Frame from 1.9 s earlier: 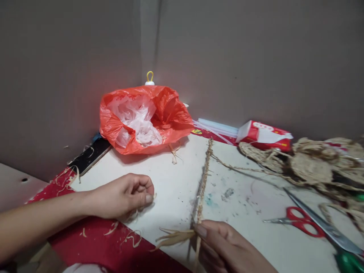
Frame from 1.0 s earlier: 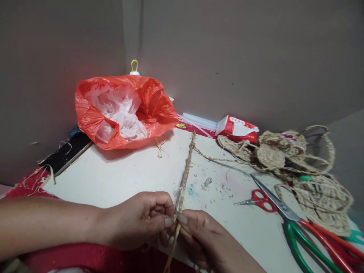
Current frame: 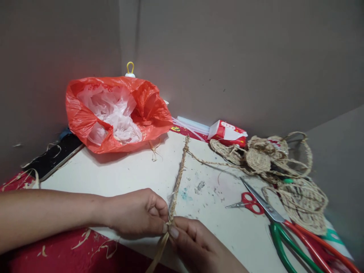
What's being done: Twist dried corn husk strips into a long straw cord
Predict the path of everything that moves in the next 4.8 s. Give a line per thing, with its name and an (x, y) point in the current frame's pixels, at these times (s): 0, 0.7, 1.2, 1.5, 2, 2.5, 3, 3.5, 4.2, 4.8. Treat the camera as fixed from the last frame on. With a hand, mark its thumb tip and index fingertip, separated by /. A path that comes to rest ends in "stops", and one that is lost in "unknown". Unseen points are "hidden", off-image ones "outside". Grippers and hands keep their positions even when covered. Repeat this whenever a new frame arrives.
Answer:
long braided corn husk cord: (179, 179) (177, 181) (177, 185) (181, 188) (183, 197) (181, 183) (180, 183) (178, 182) (178, 187) (177, 188)
left hand: (176, 233)/(164, 235) (171, 230)/(162, 233) (163, 234)/(160, 237) (165, 249)/(169, 230) (164, 241)/(171, 218) (171, 236)/(170, 258) (175, 231)/(162, 249) (170, 236)/(159, 250) (173, 236)/(163, 251) (176, 244)/(163, 255)
right hand: (169, 227)/(174, 252) (164, 228)/(168, 251) (163, 227)/(171, 258) (163, 232)/(167, 257) (173, 242)/(172, 256) (169, 231)/(173, 258) (169, 236)/(164, 252) (172, 241)/(178, 268) outside (164, 229)/(169, 260)

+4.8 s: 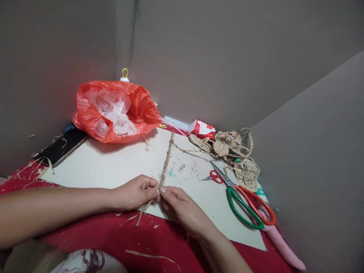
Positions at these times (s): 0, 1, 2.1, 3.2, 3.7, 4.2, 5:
left hand: (168, 192)/(160, 203) (157, 208)/(154, 208) (161, 193)/(167, 207) (163, 194)/(156, 200) (168, 195)/(170, 208) (172, 193)/(167, 203) (172, 191)/(165, 205)
right hand: (160, 186)/(163, 205) (161, 189)/(169, 208) (165, 191)/(164, 207) (165, 198)/(171, 213) (156, 209)/(154, 212) (183, 191)/(175, 197) (166, 188)/(173, 207)

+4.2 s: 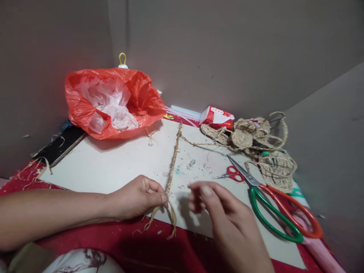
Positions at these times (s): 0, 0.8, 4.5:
long braided corn husk cord: (173, 159) (177, 160) (181, 158)
left hand: (174, 199)/(168, 210) (175, 197)/(166, 213) (140, 139)/(137, 145)
right hand: (188, 198)/(179, 203) (168, 192)/(177, 214) (174, 192)/(179, 212)

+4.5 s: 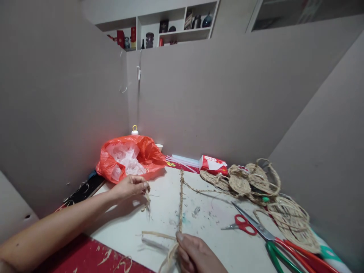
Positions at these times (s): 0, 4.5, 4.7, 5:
thin loose corn husk strip: (147, 199) (123, 228) (120, 217) (120, 217)
left hand: (150, 185)/(148, 190) (137, 204)/(139, 207) unknown

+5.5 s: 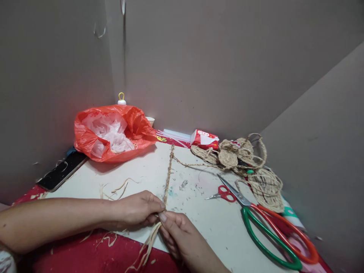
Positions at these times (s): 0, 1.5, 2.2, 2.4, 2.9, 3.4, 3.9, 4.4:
long braided corn husk cord: (169, 174) (153, 174) (166, 164) (162, 163) (151, 184) (155, 181) (150, 192) (152, 199)
left hand: (170, 207)/(156, 218) (151, 210)/(146, 217) (154, 189)/(151, 196) (148, 177)/(147, 186) (149, 174)/(150, 182) (148, 171)/(146, 180) (145, 170)/(146, 177) (150, 177)/(150, 185)
right hand: (159, 212)/(167, 237) (167, 205)/(166, 206) (175, 137)/(177, 137) (173, 142)/(175, 148) (155, 187)/(153, 189) (151, 200)/(139, 195) (148, 196)/(147, 191) (146, 202)/(148, 205)

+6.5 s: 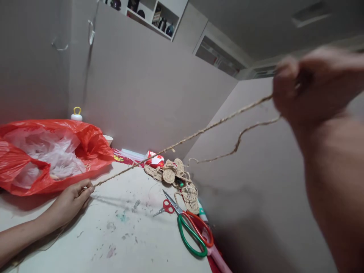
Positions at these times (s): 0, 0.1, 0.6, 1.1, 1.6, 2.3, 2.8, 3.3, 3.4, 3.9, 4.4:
long braided corn husk cord: (199, 133) (186, 149) (146, 178) (147, 178) (147, 179) (187, 165) (181, 152) (146, 193) (129, 196) (116, 198) (135, 179)
left hand: (97, 188)/(89, 198) (97, 188)/(88, 198) (99, 192)/(90, 203) (99, 194)/(90, 203) (99, 206)/(93, 214) (93, 187)/(87, 195) (94, 190)/(87, 198) (97, 199)/(91, 208) (97, 201)/(92, 210) (112, 203)/(108, 211) (129, 187)/(127, 193)
right hand: (266, 84)/(269, 100) (240, 112)/(244, 126) (179, 162)/(179, 159) (198, 152)/(201, 149) (111, 212)/(109, 192) (251, 136)/(253, 147) (259, 93)/(260, 87) (168, 168)/(164, 162) (137, 187)/(131, 178) (122, 193)/(124, 195) (142, 178)/(143, 181)

